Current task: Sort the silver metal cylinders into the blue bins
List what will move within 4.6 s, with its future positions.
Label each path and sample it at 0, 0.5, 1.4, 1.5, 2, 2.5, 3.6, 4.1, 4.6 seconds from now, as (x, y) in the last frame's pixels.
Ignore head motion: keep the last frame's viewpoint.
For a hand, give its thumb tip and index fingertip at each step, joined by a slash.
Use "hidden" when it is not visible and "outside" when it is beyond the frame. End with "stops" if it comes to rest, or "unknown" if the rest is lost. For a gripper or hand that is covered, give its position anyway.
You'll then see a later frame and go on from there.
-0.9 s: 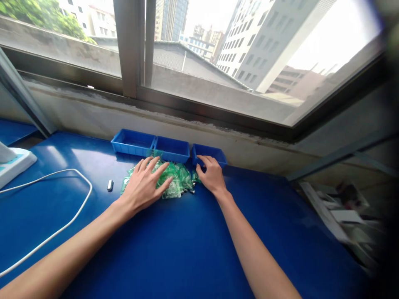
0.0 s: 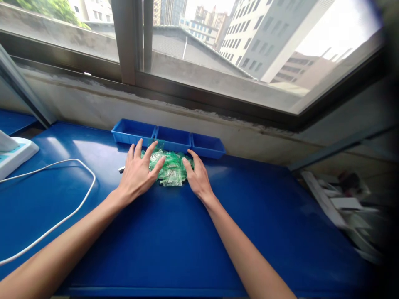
green plastic packet of parts: hidden hidden hidden hidden hidden hidden (170, 155) (182, 153) (201, 140)
left hand: (163, 159)/(156, 142) (160, 151)/(155, 140) (162, 164)/(168, 159) (163, 164)/(168, 159) (162, 164)/(168, 159) (162, 164)/(167, 156) (166, 156)/(160, 142) (170, 163)/(171, 156) (178, 172)/(182, 158)
right hand: (186, 159)/(188, 150) (186, 157)/(186, 152) (190, 157)/(187, 165) (190, 156)/(186, 166) (190, 156)/(187, 164) (191, 155)/(188, 158) (190, 155)/(187, 154) (190, 152)/(192, 148) (205, 137)/(204, 135)

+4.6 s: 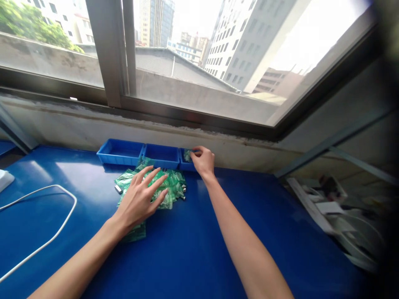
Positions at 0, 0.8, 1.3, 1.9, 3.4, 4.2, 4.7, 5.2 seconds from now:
green plastic packet of parts: (135, 230) (135, 230) (132, 229) (150, 198) hidden hidden hidden hidden
green plastic packet of parts: hidden hidden hidden hidden hidden (162, 163) (191, 153) (187, 158)
left hand: (165, 191)/(169, 176) (157, 182)/(163, 174) (139, 174)/(143, 175) (130, 168)/(138, 169) (165, 176)/(164, 169) (157, 166)/(158, 162) (169, 172)/(170, 168) (177, 191)/(175, 178)
right hand: (191, 152)/(191, 150) (174, 172)/(169, 170) (128, 247)/(128, 219) (143, 203)/(141, 189) (192, 159)/(186, 152) (182, 171)/(181, 166) (196, 151)/(201, 154) (191, 154)/(190, 156)

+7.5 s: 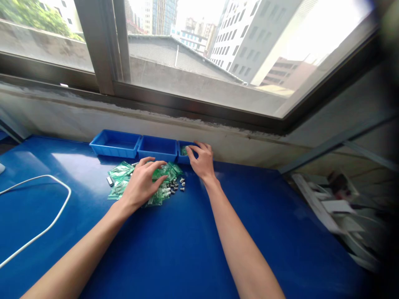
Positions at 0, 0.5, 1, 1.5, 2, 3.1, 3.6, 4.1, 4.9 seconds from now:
green plastic packet of parts: hidden (185, 172) (185, 172) (185, 172) (184, 172) (184, 169) (202, 152) (195, 152) hidden
green plastic packet of parts: hidden (166, 158) (196, 139) (201, 150) hidden hidden hidden hidden hidden
left hand: (166, 175)/(168, 163) (158, 158)/(153, 152) (165, 170)/(169, 163) (166, 177)/(170, 172) (167, 177)/(172, 173) (173, 180)/(178, 171) (185, 193)/(190, 187) (180, 190)/(183, 186) (153, 166)/(161, 157)
right hand: (188, 147)/(186, 147) (179, 151)/(174, 153) (199, 141)/(203, 137) (207, 147)/(205, 145) (185, 166)/(184, 162) (189, 168)/(192, 173) (207, 148)/(206, 144) (200, 151)/(195, 150) (176, 170)/(174, 166)

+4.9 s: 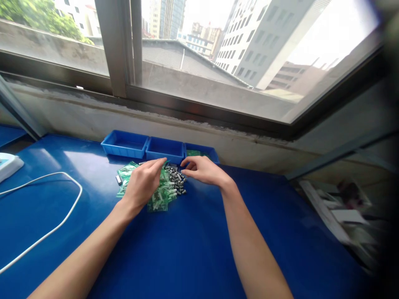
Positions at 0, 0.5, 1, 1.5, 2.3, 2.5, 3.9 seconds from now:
green plastic packet of parts: hidden (174, 164) (194, 156) (207, 155) hidden hidden hidden
green plastic packet of parts: hidden hidden hidden (178, 174) (189, 160) (208, 150) (204, 155)
left hand: (162, 167)/(169, 159) (166, 160)/(160, 158) (169, 162)/(164, 164) (179, 169)/(173, 171) (177, 169)/(176, 169) (179, 180)/(180, 174) (160, 167)/(160, 166)
right hand: (183, 172)/(181, 168) (179, 163)/(180, 162) (198, 152)/(200, 151) (214, 151)/(215, 147) (194, 160)/(195, 154) (210, 146)/(213, 144) (163, 179)/(165, 174)

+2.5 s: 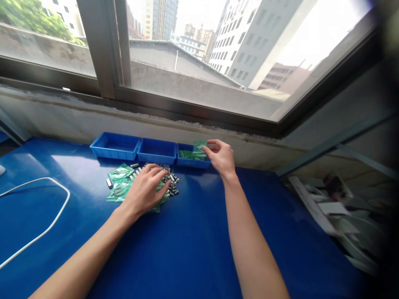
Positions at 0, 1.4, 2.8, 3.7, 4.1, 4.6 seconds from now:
green plastic packet of parts: hidden (151, 179) (195, 154) (199, 155) hidden hidden
green plastic packet of parts: hidden hidden hidden (158, 169) (160, 176) (185, 150)
left hand: (170, 181)/(172, 175) (151, 168)/(151, 167) (159, 178)/(160, 166) (161, 166)/(157, 172) (162, 165)/(161, 165) (163, 173)/(163, 164)
right hand: (201, 146)/(205, 144) (155, 180)/(157, 175) (201, 150)/(201, 152) (162, 168)/(164, 167) (170, 170)/(170, 165) (188, 149)/(191, 147)

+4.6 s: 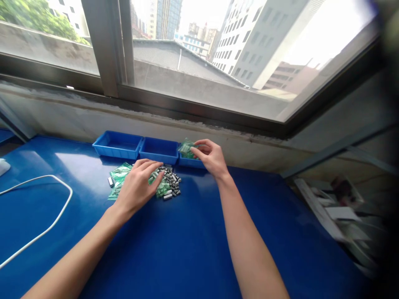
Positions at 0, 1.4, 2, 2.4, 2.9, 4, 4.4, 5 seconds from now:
green plastic packet of parts: hidden (161, 185) (172, 173) (203, 152) (195, 153) hidden hidden hidden
green plastic packet of parts: hidden hidden hidden hidden hidden (164, 165) (177, 152) (187, 153)
left hand: (165, 173)/(165, 163) (166, 176)/(160, 179) (173, 174)/(166, 175) (173, 184)/(178, 178) (153, 172)/(151, 162) (163, 167)/(158, 167) (163, 168)/(163, 167) (146, 170)/(145, 161)
right hand: (191, 148)/(194, 147) (198, 144)/(196, 143) (175, 171)/(177, 170) (208, 144)/(211, 145) (197, 154)/(196, 155) (168, 166)/(169, 164) (180, 152)/(180, 150) (193, 152)/(184, 148)

